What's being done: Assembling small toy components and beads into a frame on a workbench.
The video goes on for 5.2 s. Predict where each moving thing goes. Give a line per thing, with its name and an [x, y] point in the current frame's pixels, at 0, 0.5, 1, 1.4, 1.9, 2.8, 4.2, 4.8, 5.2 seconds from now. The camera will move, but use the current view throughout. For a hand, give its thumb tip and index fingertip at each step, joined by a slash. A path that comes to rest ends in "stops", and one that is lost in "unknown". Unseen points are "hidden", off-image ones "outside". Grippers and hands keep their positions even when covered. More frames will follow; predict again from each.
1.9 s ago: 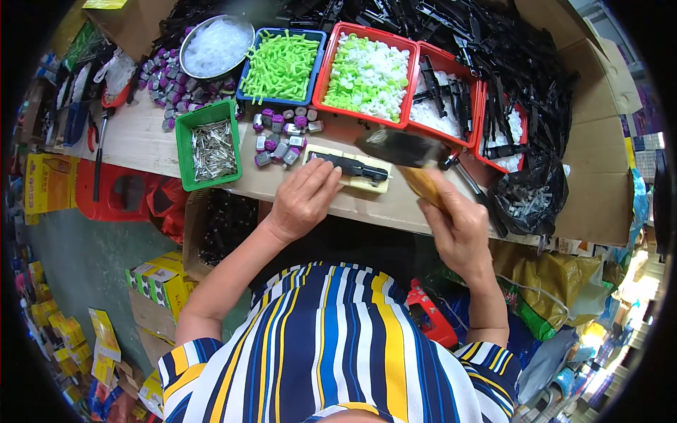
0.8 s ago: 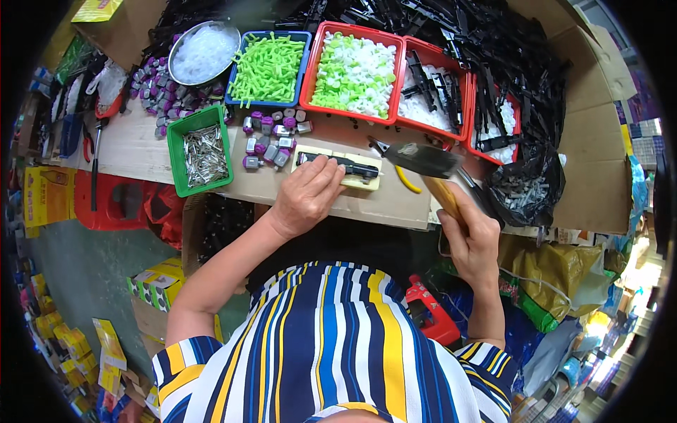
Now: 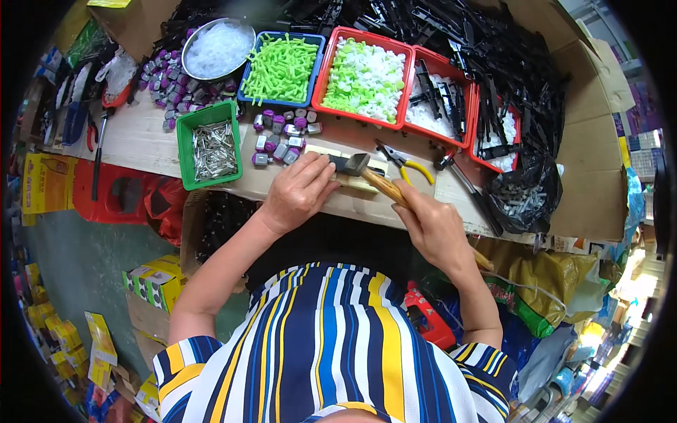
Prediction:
wooden-handled hammer: [407, 201] [418, 193] [434, 224] [476, 207] [480, 253] [480, 231] [493, 217] stops
black toy frame with white tip: [343, 165] [347, 164] [352, 166] [326, 137] [402, 170] hidden hidden [407, 152] [392, 174]
small black-handled hammer: [471, 189] [471, 189] [471, 189] [471, 189] [471, 189] [471, 189] hidden [416, 76] [458, 124]
black plastic bag of small parts: [525, 197] [525, 197] [525, 197] [525, 197] [525, 197] [534, 192] [542, 194] [529, 190] [529, 190]
left hand: [332, 183]/[330, 165] [331, 181]/[330, 166] [344, 175]/[348, 154] [322, 136]/[328, 118] [419, 200]/[419, 184] [531, 189]/[530, 179] [537, 210]/[539, 193] [415, 165]/[420, 144] [396, 183]/[409, 157]
right hand: [402, 208]/[398, 181] [409, 198]/[411, 172] [430, 231]/[432, 211] [465, 216]/[479, 201] [471, 259]/[480, 250] [509, 228]/[497, 239] [409, 167]/[417, 152] [426, 86]/[429, 82] [436, 141]/[436, 125]

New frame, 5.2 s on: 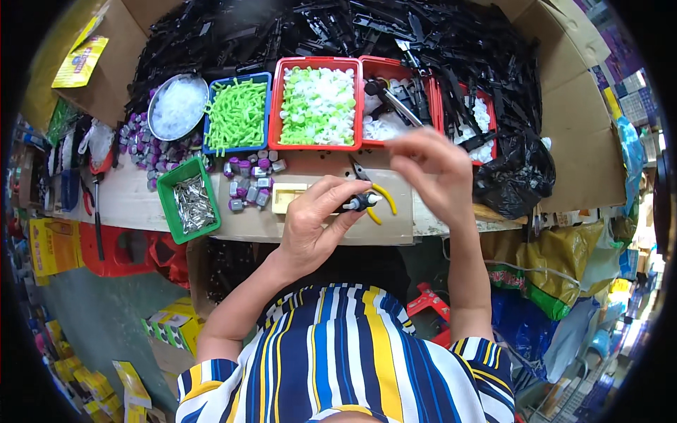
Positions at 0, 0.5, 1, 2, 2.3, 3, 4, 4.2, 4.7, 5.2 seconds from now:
black toy frame with white tip: [354, 202] [344, 210] [302, 210] [322, 222] [324, 226] [324, 225] [277, 264] hidden hidden hidden
yellow-handled pliers: [371, 189] [371, 189] [383, 193] [375, 224] [379, 229] [381, 224] [389, 202] [391, 196] [379, 184] [390, 192]
left hand: [361, 210]/[369, 182] [354, 220]/[359, 188] [314, 217]/[315, 187] [339, 228]/[333, 208] [339, 235]/[335, 217] [337, 235]/[339, 221] [284, 274]/[275, 262] [249, 290]/[240, 280] [284, 59]/[267, 60] [279, 33]/[267, 29]
right hand: [395, 159]/[392, 141] [376, 217]/[387, 192] [391, 206]/[396, 199] [391, 237]/[384, 228] [391, 236]/[389, 231] [398, 237]/[383, 219] [397, 227]/[390, 206] [397, 209]/[399, 196] [389, 212]/[394, 186] [388, 213]/[394, 195]

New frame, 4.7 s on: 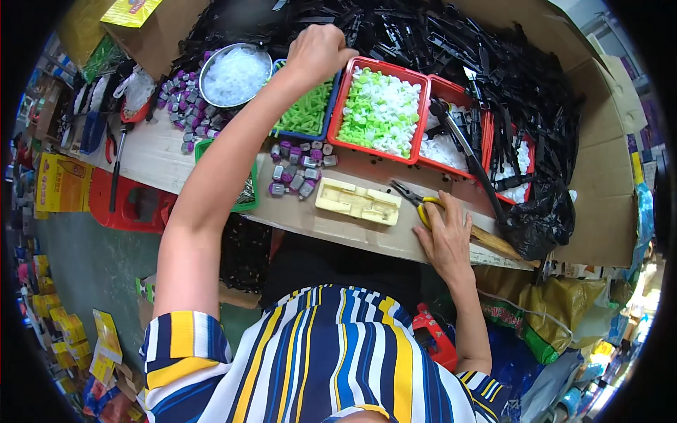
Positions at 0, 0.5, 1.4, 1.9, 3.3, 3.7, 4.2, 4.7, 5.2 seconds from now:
black toy frame: hidden hidden [357, 195] [350, 187] [323, 166] [347, 178] [347, 180] [334, 183] [360, 202]
left hand: [356, 59]/[339, 55] [357, 31]/[345, 24] [343, 211]/[345, 191] [304, 203]/[302, 189] [314, 201]/[321, 190] [274, 245]/[273, 237] [295, 242]/[294, 232] [312, 203]/[320, 178] [334, 229]/[340, 198]
right hand: [420, 230]/[430, 207] [419, 231]/[429, 215] [372, 209]/[371, 196] [367, 202]/[371, 192] [341, 177]/[340, 177] [370, 200]/[366, 193] [366, 201]/[365, 195] [354, 199]/[356, 194] [403, 198]/[401, 184]

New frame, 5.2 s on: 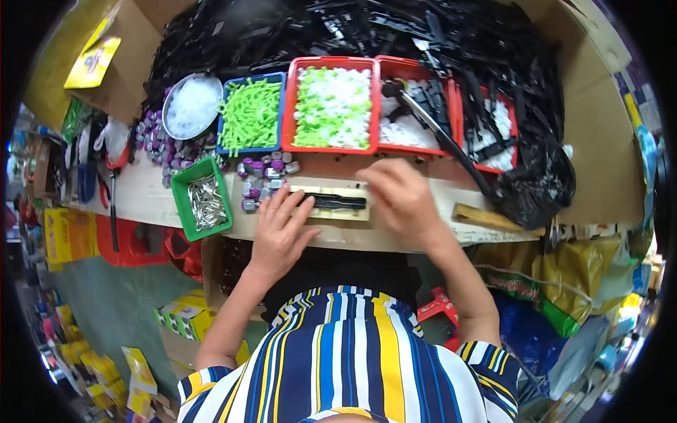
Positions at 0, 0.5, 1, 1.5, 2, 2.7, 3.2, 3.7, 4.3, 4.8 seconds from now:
purple and grey toy piece: hidden hidden hidden hidden [283, 167] [285, 217] [301, 198] [306, 198] [299, 197] [299, 197]
left hand: [312, 232]/[310, 201] [304, 232]/[296, 210] [259, 218]/[252, 203] [274, 205]/[268, 190] [271, 189]/[257, 161] [274, 210]/[296, 198] [282, 216]/[286, 203] [306, 222]/[301, 202] [273, 223]/[265, 201] [221, 208]/[216, 205]
right hand: [370, 188]/[362, 175] [284, 129]/[278, 117] [279, 130]/[270, 118] [296, 171]/[287, 162] [292, 176]/[281, 159] [300, 223]/[279, 200] [310, 209]/[311, 194] [311, 205]/[315, 198] [317, 147]/[315, 141] [319, 114]/[320, 110]

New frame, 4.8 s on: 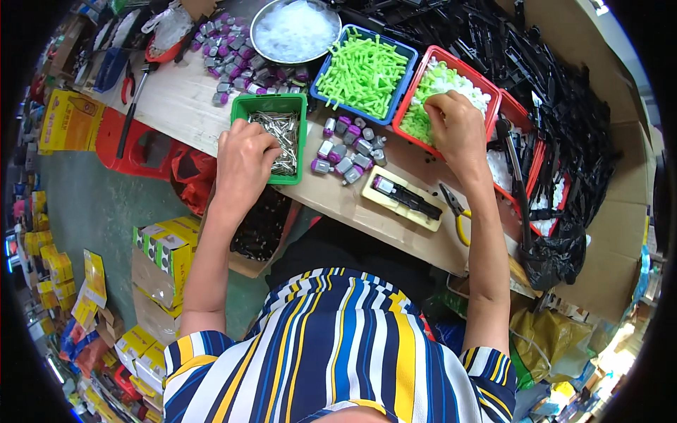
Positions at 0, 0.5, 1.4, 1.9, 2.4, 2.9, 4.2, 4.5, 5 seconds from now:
small white plastic cap: hidden [432, 137] [431, 287] hidden hidden hidden [430, 182] [424, 188] [419, 185]
left hand: [276, 152]/[272, 147] [274, 145]/[272, 142] [302, 156]/[306, 147] [336, 220]/[340, 203] [342, 273]/[346, 260] [355, 232]/[357, 227] [410, 196]/[408, 191] [407, 197]/[408, 191] [402, 195]/[404, 189]
right hand: [430, 108]/[432, 104] [436, 134]/[433, 130] [434, 289]/[431, 283] [394, 283]/[394, 280] [423, 200]/[425, 197] [425, 269]/[429, 263] [435, 190]/[440, 189] [424, 198]/[434, 196] [422, 194]/[429, 192]

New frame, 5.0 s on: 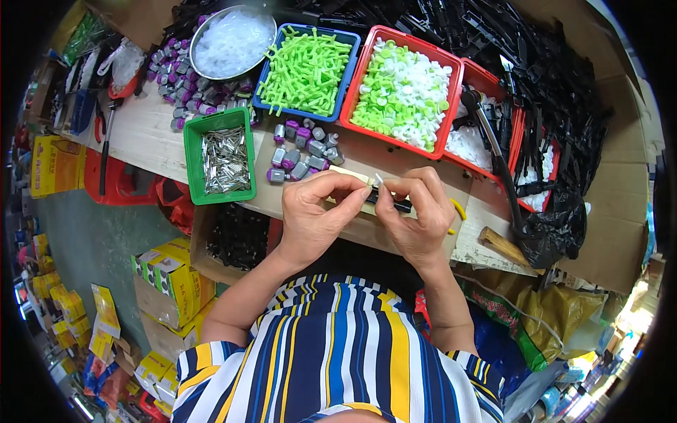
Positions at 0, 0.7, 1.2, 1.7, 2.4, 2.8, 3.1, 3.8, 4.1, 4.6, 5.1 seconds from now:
small white plastic cap: [379, 180] [368, 201] [364, 206] [378, 199] [448, 186] stops
thin metal pin: [372, 186] [364, 205] [371, 205] [378, 206] [444, 191] hidden hidden hidden hidden hidden hidden
small green plastic cap: hidden hidden hidden hidden hidden hidden hidden [392, 155] [378, 175] [378, 178] [382, 183]
left hand: [363, 193]/[363, 186] [364, 213]/[370, 185] [350, 205]/[367, 202] [378, 212]/[378, 192] [311, 188]/[309, 161] [230, 168]/[224, 158] [228, 163]/[223, 158] [351, 182]/[345, 178] [367, 190]/[359, 186] [363, 194]/[355, 190] [369, 196]/[361, 193]
right hand: [385, 189]/[389, 186] [378, 209]/[378, 202] [388, 211]/[394, 203] [387, 207]/[392, 200] [453, 191]/[457, 190] [460, 172]/[466, 168] [437, 123]/[440, 116] [397, 154]/[397, 151] [383, 175]/[385, 171] [381, 183]/[387, 178] [386, 189]/[393, 186]

